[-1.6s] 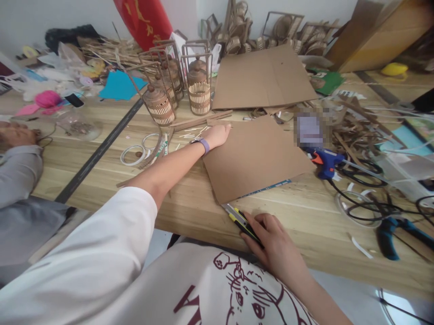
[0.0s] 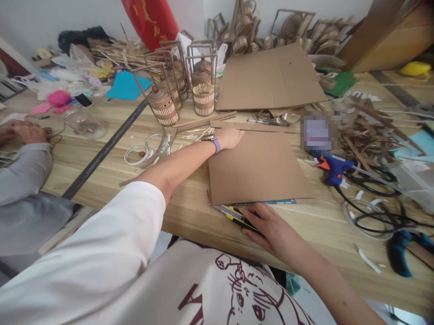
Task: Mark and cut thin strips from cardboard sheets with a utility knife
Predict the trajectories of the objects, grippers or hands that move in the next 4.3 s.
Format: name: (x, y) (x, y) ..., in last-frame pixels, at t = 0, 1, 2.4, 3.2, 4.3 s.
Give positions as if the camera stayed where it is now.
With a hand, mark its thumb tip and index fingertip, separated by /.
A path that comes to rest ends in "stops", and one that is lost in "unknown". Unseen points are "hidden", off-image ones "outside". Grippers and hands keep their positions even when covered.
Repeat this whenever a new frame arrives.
brown cardboard sheet with blue printed edge: (256, 167) (247, 172) (258, 156) stops
yellow and black utility knife: (239, 218) (263, 172) (275, 167) stops
long thin cardboard strip: hidden hidden (306, 153) (246, 145) (246, 144)
left hand: (244, 131)/(236, 140) (249, 134)/(241, 140) (255, 155)/(251, 163) (264, 176)/(259, 182) (268, 178)/(258, 184)
right hand: (245, 225)/(236, 212) (272, 182)/(272, 168) (304, 173)/(289, 173) (266, 190)/(260, 190) (265, 195)/(260, 196)

